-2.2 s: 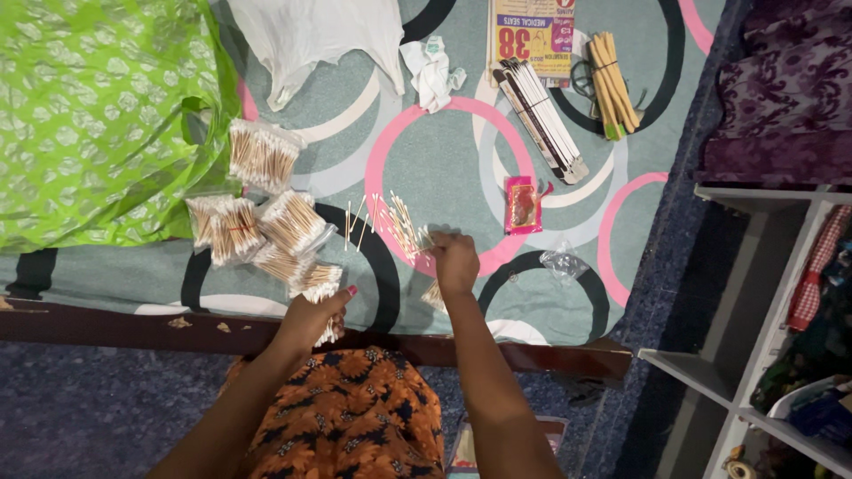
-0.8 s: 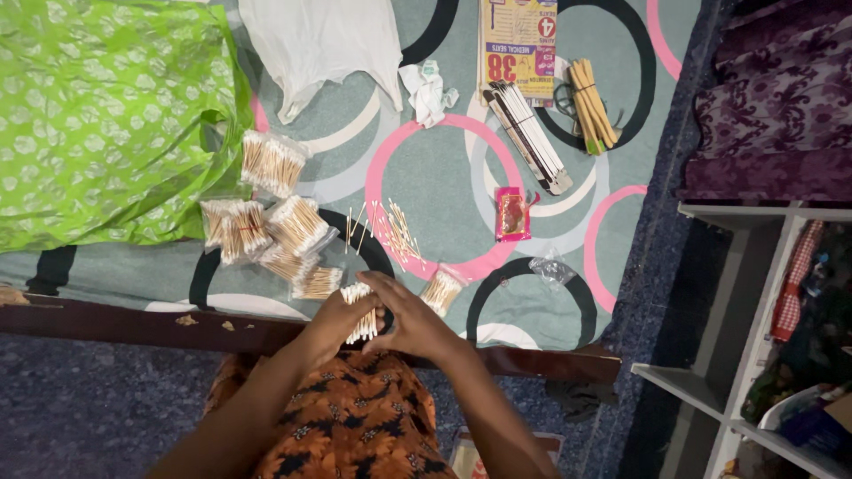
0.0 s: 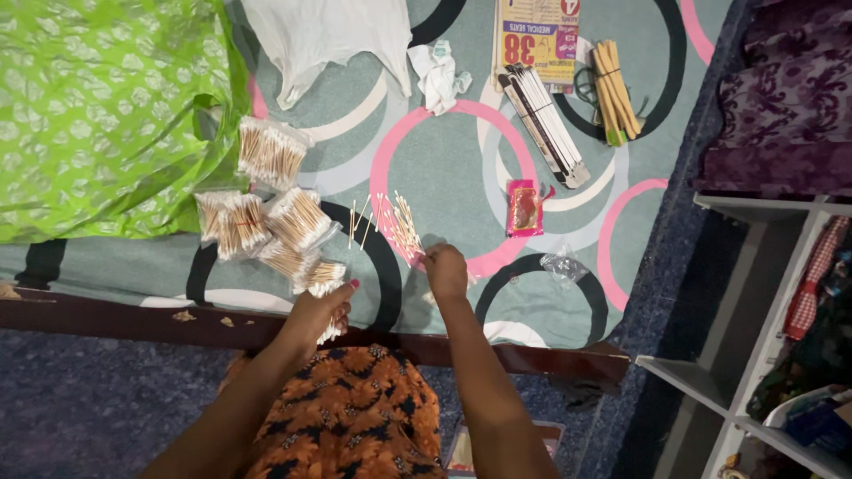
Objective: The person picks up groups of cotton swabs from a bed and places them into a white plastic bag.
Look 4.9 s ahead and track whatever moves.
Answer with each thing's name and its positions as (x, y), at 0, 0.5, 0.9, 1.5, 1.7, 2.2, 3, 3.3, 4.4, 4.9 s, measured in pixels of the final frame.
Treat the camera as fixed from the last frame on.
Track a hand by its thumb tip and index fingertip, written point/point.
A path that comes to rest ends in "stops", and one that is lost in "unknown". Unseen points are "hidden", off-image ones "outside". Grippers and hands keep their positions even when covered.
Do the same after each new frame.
bundle of cotton swabs: (328, 309) (350, 303) (359, 300) (332, 296) (328, 294) (329, 292) (354, 289) (369, 286) (423, 265) (420, 286)
small pile of loose cotton swabs: (403, 225) (403, 225) (403, 225) (403, 225) (401, 217) (406, 210) (364, 277) hidden hidden hidden
left hand: (355, 286)/(341, 309) (374, 290)/(371, 302) (382, 287)/(383, 301) (355, 281)/(354, 281) (350, 283)/(348, 281) (349, 282)/(350, 285) (381, 279)/(384, 297) (394, 279)/(394, 288) (426, 247)/(433, 235) (444, 289)/(451, 273)
right hand: (420, 259)/(428, 256) (425, 284)/(422, 276) (388, 301)/(387, 294) (409, 250)/(431, 221) (389, 243)/(420, 212) (415, 230)/(418, 223) (390, 288)/(378, 299) (397, 294)/(398, 280) (482, 235)/(472, 249) (461, 243)/(450, 260)

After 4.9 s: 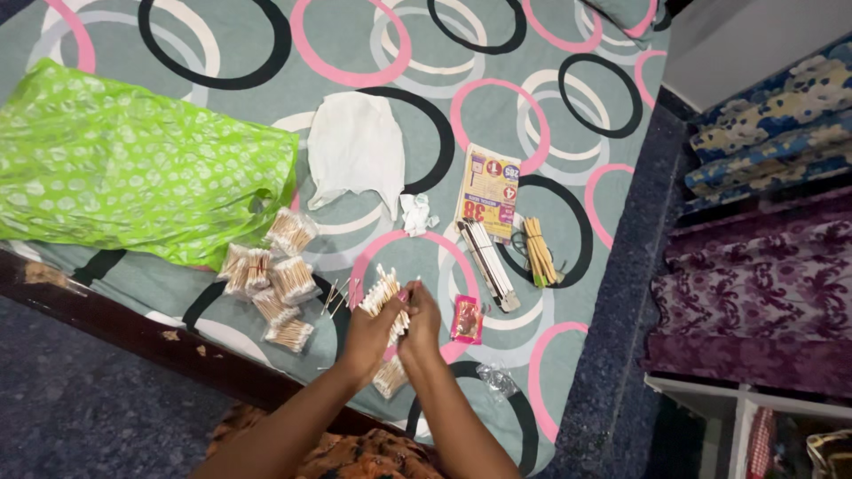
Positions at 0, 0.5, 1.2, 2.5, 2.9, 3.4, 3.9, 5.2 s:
bundle of cotton swabs: (385, 303) (374, 381) (365, 348) (350, 319) (360, 326) (354, 353) (301, 353) (246, 327)
left hand: (400, 301)/(409, 298) (391, 369)/(396, 361) (379, 331)/(389, 330) (364, 307)/(371, 303) (377, 323)/(380, 316) (376, 349)/(384, 349) (327, 344)/(324, 348) (274, 318)/(271, 323)
right hand: (421, 281)/(411, 291) (379, 331)/(377, 343) (392, 322)/(388, 326) (427, 315)/(398, 314) (416, 316)/(380, 312) (353, 403)/(356, 304) (321, 373)/(328, 311) (379, 281)/(382, 285)

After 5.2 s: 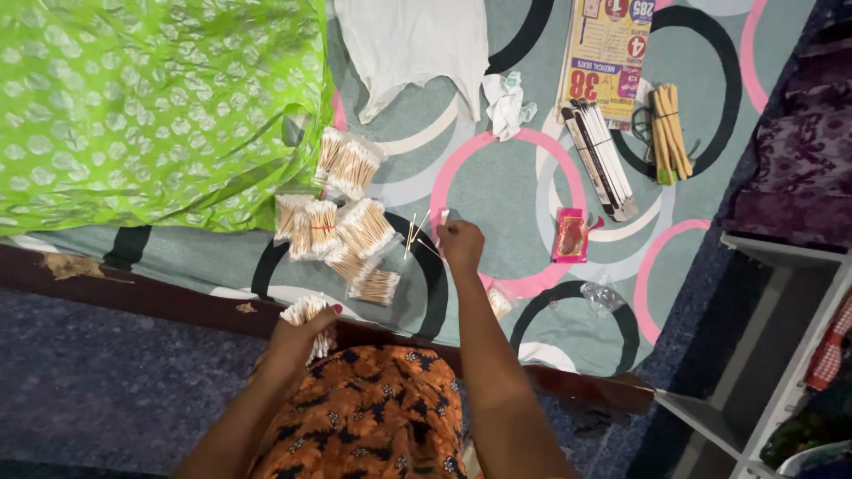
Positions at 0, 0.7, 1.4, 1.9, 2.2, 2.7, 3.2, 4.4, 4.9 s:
bundle of cotton swabs: (309, 325) (308, 325) (330, 313) (404, 338) (430, 351) (505, 387) (554, 379) (555, 439) (532, 448)
few loose cotton swabs: (421, 236) (421, 227) (411, 261) (436, 337) hidden hidden hidden hidden hidden
left hand: (338, 311)/(334, 312) (336, 310)/(333, 313) (355, 303)/(355, 303) (421, 327)/(429, 321) (453, 340)/(446, 337) (523, 376)/(524, 370) (566, 367)/(564, 356) (564, 422)/(555, 407) (560, 426)/(549, 404)
right hand: (439, 226)/(442, 229) (415, 231)/(427, 234) (409, 256)/(408, 258) (435, 329)/(432, 322) (454, 363)/(476, 343) (504, 461)/(535, 343) (567, 451)/(587, 344) (549, 433)/(479, 389) (533, 442)/(465, 404)

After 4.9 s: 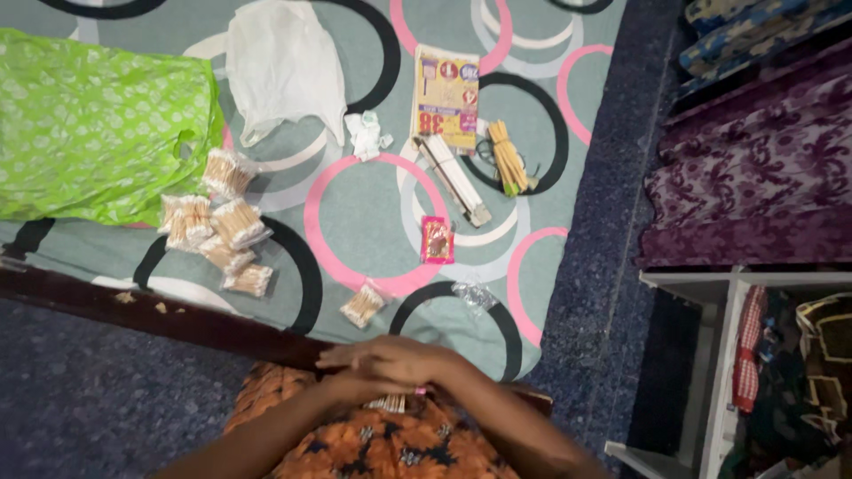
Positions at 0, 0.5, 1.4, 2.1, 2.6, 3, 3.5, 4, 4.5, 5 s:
bundle of cotton swabs: (387, 397) (384, 321) (409, 288) (388, 290) (382, 398) (387, 384) (392, 367) (366, 357) (332, 341) (340, 333)
left hand: (419, 380)/(422, 371) (407, 328)/(364, 270) (436, 348)/(412, 259) (414, 303)/(408, 303) (409, 404)/(408, 394) (401, 418)/(397, 396) (408, 393)/(402, 375) (379, 390)/(373, 375) (358, 357)/(343, 348) (367, 347)/(356, 338)
right hand: (360, 360)/(325, 355) (373, 317)/(376, 297) (426, 262)/(411, 268) (448, 278)/(420, 265) (383, 363)/(323, 361) (360, 369)/(337, 361) (382, 349)/(386, 343) (359, 354)/(362, 350) (430, 313)/(434, 313) (401, 311)/(398, 303)

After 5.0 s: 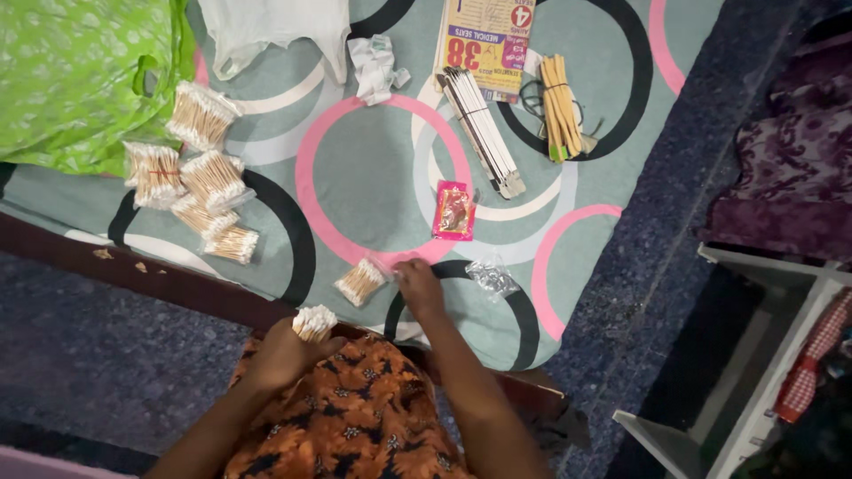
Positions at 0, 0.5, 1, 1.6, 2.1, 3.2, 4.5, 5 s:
bundle of cotton swabs: (314, 323) (321, 292) (358, 277) (319, 274) (291, 285) (292, 275) (203, 255) (287, 247)
small pink packet: (454, 210) (454, 210) (454, 210) (454, 210) (455, 210) (464, 230) (368, 225) (342, 240)
left hand: (342, 343)/(333, 327) (353, 287)/(355, 294) (385, 278)/(384, 288) (350, 271)/(347, 283) (325, 278)/(316, 294) (327, 276)/(323, 281) (232, 267)/(236, 266) (309, 266)/(309, 270)
right hand: (401, 279)/(399, 269) (396, 285)/(395, 278) (421, 299)/(417, 291) (474, 208)/(468, 201) (468, 198)/(473, 199) (488, 229)/(484, 228) (348, 234)/(345, 240) (330, 276)/(323, 274)

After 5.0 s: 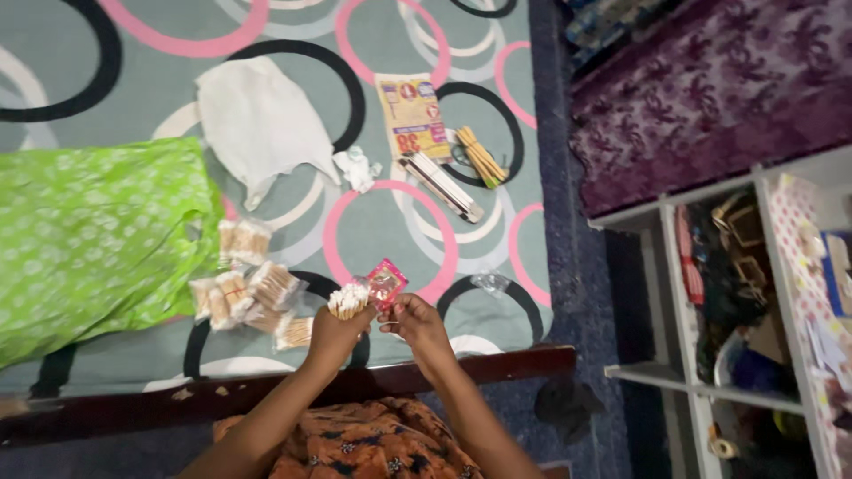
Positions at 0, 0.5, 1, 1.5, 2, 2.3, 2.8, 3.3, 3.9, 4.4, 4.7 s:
bundle of cotton swabs: (349, 301) (373, 279) (409, 280) (395, 275) (427, 313) (434, 340) (420, 330) (414, 315) (334, 283) (273, 331) (245, 374)
left hand: (373, 308)/(371, 313) (393, 285)/(388, 286) (434, 287)/(422, 281) (422, 279)/(418, 281) (436, 347)/(440, 319) (426, 369)/(436, 358) (424, 364)/(430, 351) (428, 339)/(418, 288) (360, 290)/(359, 289) (302, 337)/(295, 337) (273, 370)/(262, 361)
right hand: (396, 306)/(389, 307) (465, 311)/(461, 309) (449, 277)/(443, 274) (480, 270)/(471, 268) (454, 350)/(438, 271) (449, 376)/(408, 323) (459, 361)/(436, 293) (437, 340)/(435, 331) (484, 261)/(477, 278) (359, 297)/(359, 295) (345, 294)/(349, 290)

